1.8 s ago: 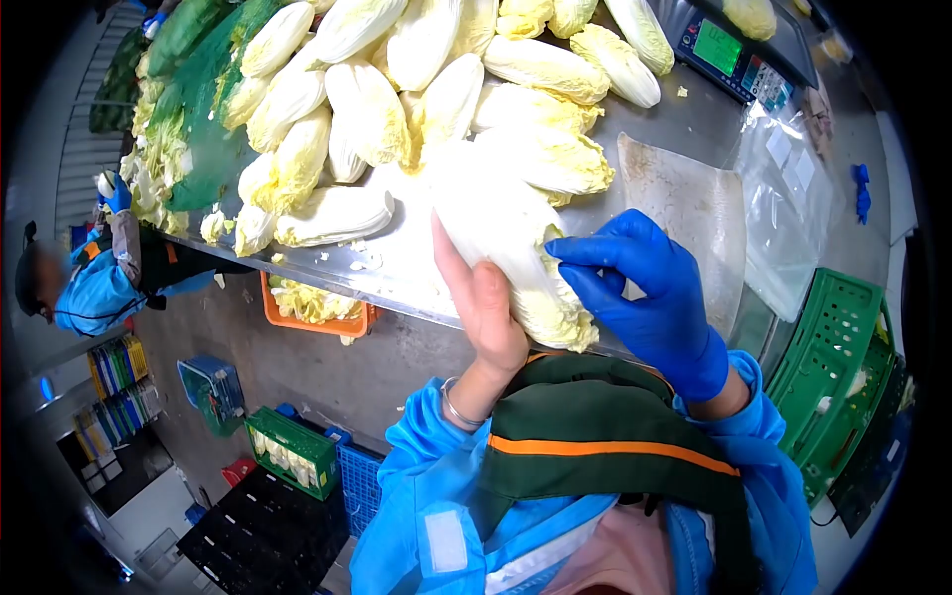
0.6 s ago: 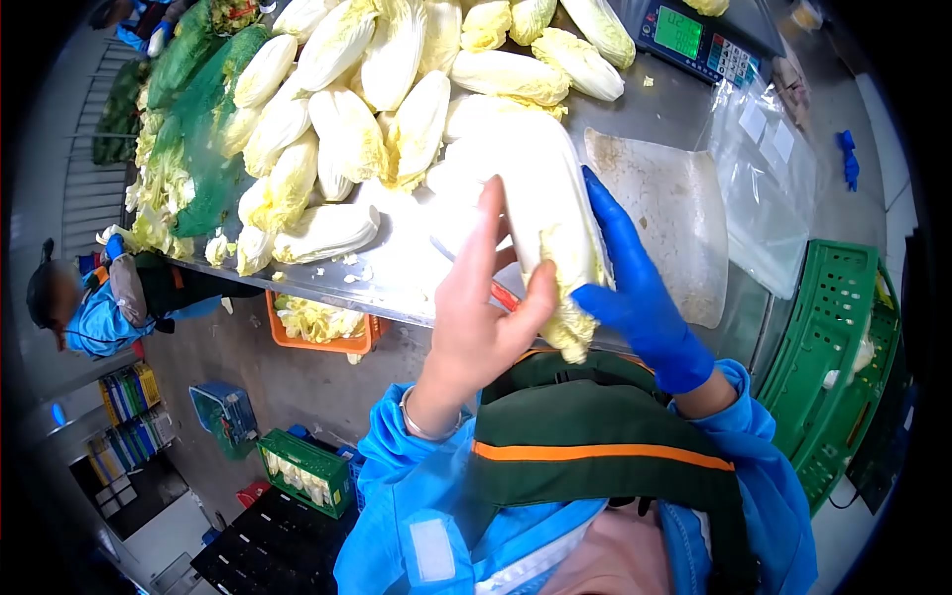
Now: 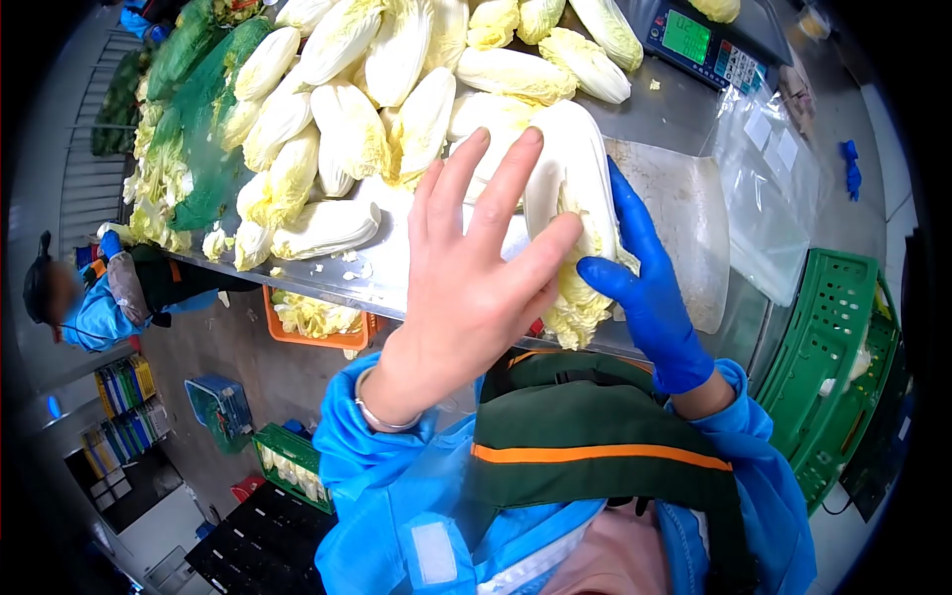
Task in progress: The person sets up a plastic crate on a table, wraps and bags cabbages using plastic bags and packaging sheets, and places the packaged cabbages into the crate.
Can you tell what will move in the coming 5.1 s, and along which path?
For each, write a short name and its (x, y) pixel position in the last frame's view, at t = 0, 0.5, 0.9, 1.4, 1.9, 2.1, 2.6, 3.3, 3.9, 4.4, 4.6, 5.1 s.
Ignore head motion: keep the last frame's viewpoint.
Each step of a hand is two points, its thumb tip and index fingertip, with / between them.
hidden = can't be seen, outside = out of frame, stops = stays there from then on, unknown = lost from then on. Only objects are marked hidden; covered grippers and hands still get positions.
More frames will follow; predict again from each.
pale napa cabbage with ruffled yellow tip: (573, 216) (581, 204) (588, 193) (591, 195) (574, 231) (581, 214) (579, 215) (576, 205) (546, 205) (514, 215) (423, 98) (459, 75)
left hand: (527, 254)/(565, 222) (529, 249)/(552, 232) (530, 239)/(563, 200) (517, 227)/(545, 200) (346, 125)/(337, 122) (491, 218)/(485, 172) (496, 285)/(497, 262) (432, 202)/(414, 165) (513, 218)/(524, 179) (537, 224)/(484, 193) (474, 133)/(397, 87) (511, 161)/(511, 147)

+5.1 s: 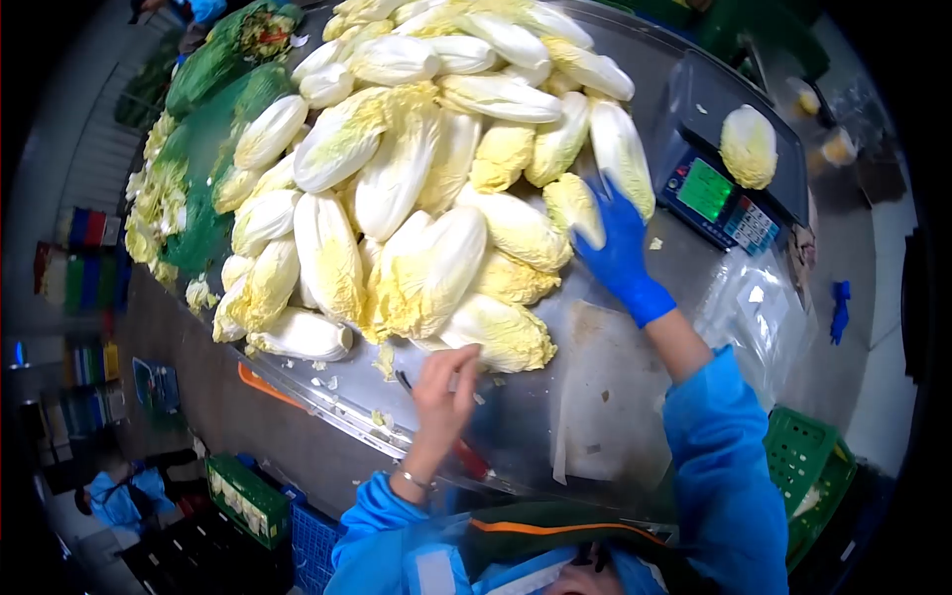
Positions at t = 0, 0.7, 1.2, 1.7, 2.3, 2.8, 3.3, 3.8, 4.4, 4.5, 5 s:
long white and yellow napa cabbage: (329, 256) (329, 256) (317, 256) (530, 377) (539, 459) (540, 441) (542, 459) (547, 470) (599, 484) (617, 484) (618, 438)
plump white and yellow napa cabbage: (519, 229) (546, 249) (558, 238) stops
left hand: (475, 361)/(478, 349) (398, 353)/(371, 333) (333, 293)/(303, 280) (492, 465)/(457, 400) (518, 503)/(491, 458) (504, 506)/(482, 468) (514, 503)/(485, 457) (502, 512)/(505, 455) (312, 398)/(293, 364) (311, 418)/(264, 372) (531, 509)/(551, 505)
right hand: (570, 234)/(590, 182) (549, 293)/(548, 246) (563, 351)/(556, 321) (553, 383)/(542, 343) (507, 512)/(581, 400) (514, 477)/(594, 401) (523, 501)/(593, 414) (534, 504)/(595, 411) (643, 519)/(642, 396) (691, 509)/(669, 394) (666, 454)/(652, 397)

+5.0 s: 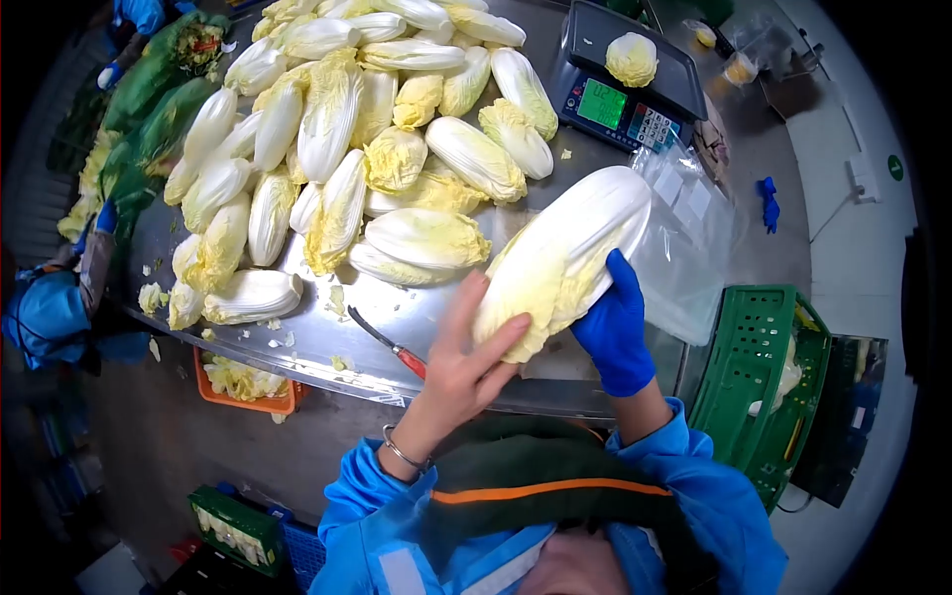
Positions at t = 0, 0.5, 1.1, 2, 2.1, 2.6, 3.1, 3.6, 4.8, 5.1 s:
long white and yellow napa cabbage: (562, 260) (532, 252) (563, 269) (613, 275) (668, 212) (680, 85) (680, 85) (681, 81) (587, 318) (467, 374)
tapered white and yellow napa cabbage: (631, 59) (631, 59) (631, 59) (631, 59) (631, 59) (631, 59) (631, 59) (637, 58) (584, 280) (562, 340)
stained translucent packaging sheet: (558, 327) (558, 327) (558, 327) (554, 286) (569, 291) (570, 305) (578, 319) stops
left hand: (503, 355)/(517, 314) (517, 323)/(505, 286) (483, 347)/(425, 263) (530, 329)/(528, 308) (515, 328)/(519, 319) (525, 335)/(507, 300) (554, 293)/(529, 242) (655, 88)/(649, 39) (611, 362)/(582, 277) (427, 383)/(505, 317)
right hand: (611, 255)/(582, 225) (607, 248)/(564, 220) (626, 280)/(580, 228) (634, 275)/(629, 252) (683, 209)/(679, 192) (720, 129)/(712, 124) (699, 289)/(697, 275) (680, 80)/(695, 80) (610, 346)/(630, 290) (637, 291)/(643, 250)

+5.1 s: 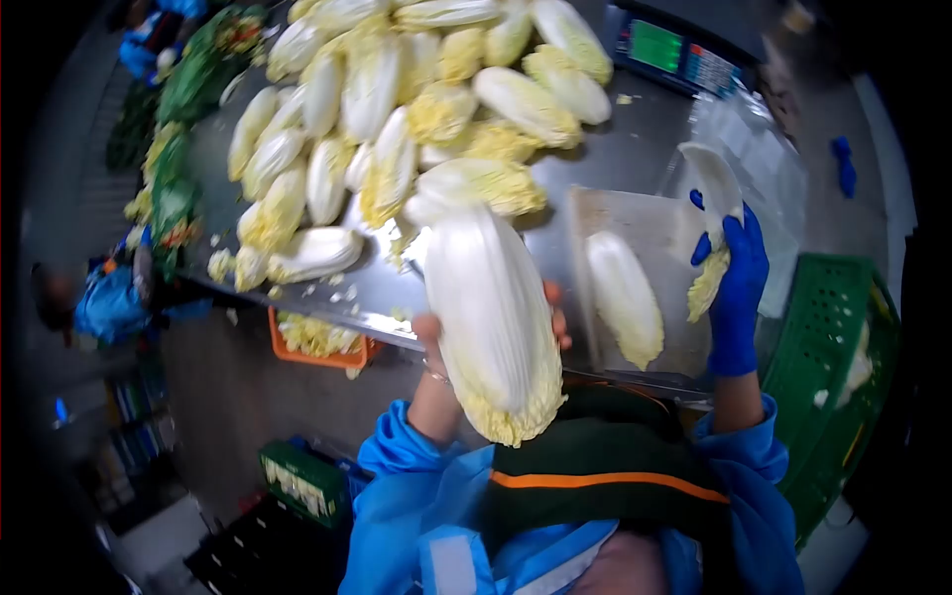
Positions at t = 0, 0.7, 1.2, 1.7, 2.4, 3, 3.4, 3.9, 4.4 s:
long white and yellow napa cabbage: (494, 320) (700, 289) (675, 277) (670, 280) (674, 283) (674, 310) (679, 298) (708, 344) (711, 351)
tapered white and yellow napa cabbage: (625, 297) (625, 297) (625, 297) (644, 293) (636, 294) (651, 296) (643, 312) (686, 329) (693, 327)
stained translucent packaging sheet: (640, 280) (640, 280) (636, 283) (631, 284) (639, 287) (639, 274) (635, 278) (678, 305) (673, 317)
loose cabbage leaf with yellow tip: (714, 223) (468, 276) stops
left hand: (440, 325)/(536, 260) (562, 297)/(549, 277) (581, 270)/(592, 268) (654, 306)/(615, 244) (607, 251)/(594, 239) (669, 299)/(645, 237) (663, 302)/(631, 237) (692, 242)/(691, 223) (715, 213)/(716, 207)
right hand: (691, 239)/(699, 193) (686, 323)/(729, 274) (690, 261)/(706, 227) (649, 246)/(663, 218) (682, 260)/(694, 236) (658, 243)/(677, 221) (656, 235)/(676, 209) (730, 268)/(736, 256) (723, 298)/(752, 273)

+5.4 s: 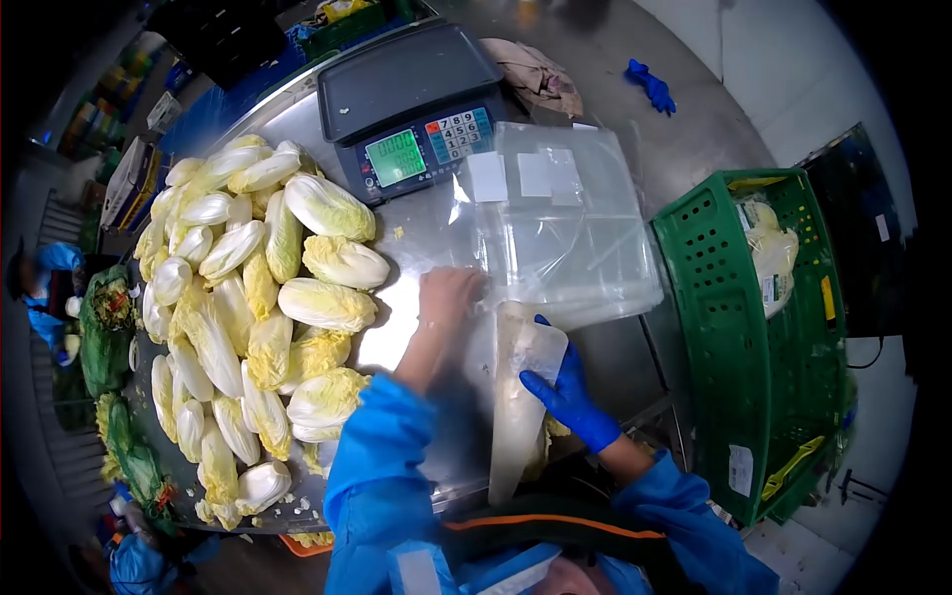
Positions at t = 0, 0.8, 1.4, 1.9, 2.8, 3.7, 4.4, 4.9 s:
long white and yellow napa cabbage: (555, 421) (559, 413) (547, 409) (536, 406) (518, 419) (517, 382) (527, 382) (505, 337)
tapered white and yellow napa cabbage: (525, 414) (518, 424) (503, 427) (489, 432) (476, 439) (476, 428) (487, 421) (448, 374)
stained translucent packaging sheet: (524, 394) (530, 393) (515, 401) (492, 396) (490, 389) (504, 381) (510, 380) (514, 339)
clear plastic bag with white label: (513, 245) (447, 255) (463, 259) (456, 285) (443, 248) (449, 291) (484, 336) (475, 343)
left hand: (475, 299)/(480, 289) (452, 313)/(450, 312) (485, 331)/(488, 322) (460, 356)/(458, 348) (450, 297)/(447, 289) (456, 375)/(410, 362) (443, 415)/(442, 407) (392, 440)/(387, 417)
right hand: (523, 374)/(539, 326) (532, 365)/(553, 325) (529, 390)/(536, 364) (484, 376)/(493, 350) (483, 407)/(489, 367) (546, 367)/(542, 351) (564, 394)/(558, 385) (584, 371)/(575, 382)

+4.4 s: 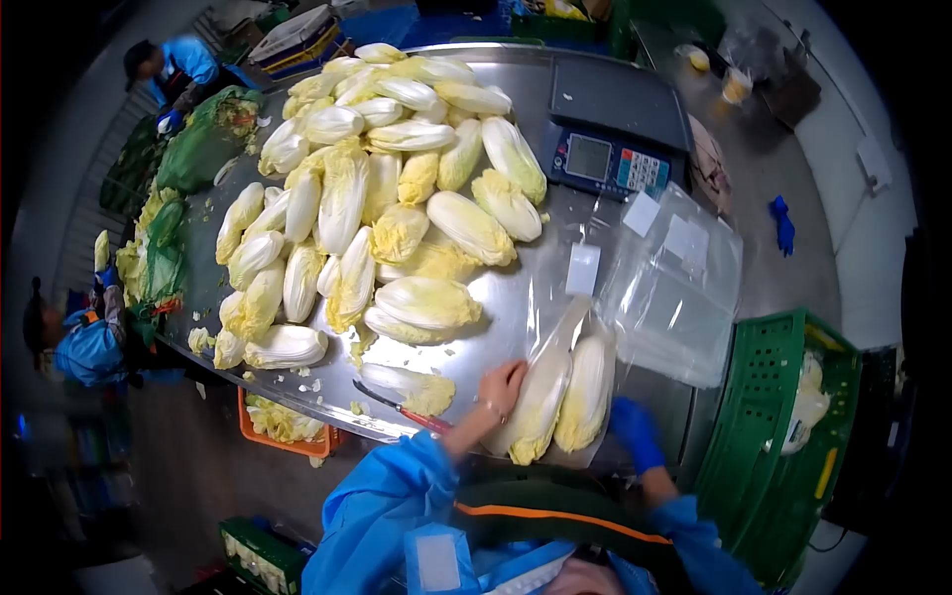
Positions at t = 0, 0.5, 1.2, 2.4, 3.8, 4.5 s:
long white and yellow napa cabbage: (585, 391) (619, 331) hidden (579, 343) stops
tapered white and yellow napa cabbage: (538, 403) (563, 334) (567, 413) (533, 339) stops
stained translucent packaging sheet: (561, 387) (599, 348) (600, 431) (711, 268) stops
clear plastic bag with white label: (573, 335) (584, 331) (581, 401) (551, 350) (541, 366) (535, 368)
left hand: (521, 372)/(521, 366) (516, 350)/(525, 329) (531, 449)/(516, 347) (485, 417)/(480, 406) (471, 423)/(474, 425) (468, 427)/(468, 431)
right hand: (611, 415)/(609, 405) (669, 383)/(658, 388) (672, 418)/(668, 408) (567, 422)/(568, 405) (481, 443)/(482, 441) (471, 445)/(471, 438)

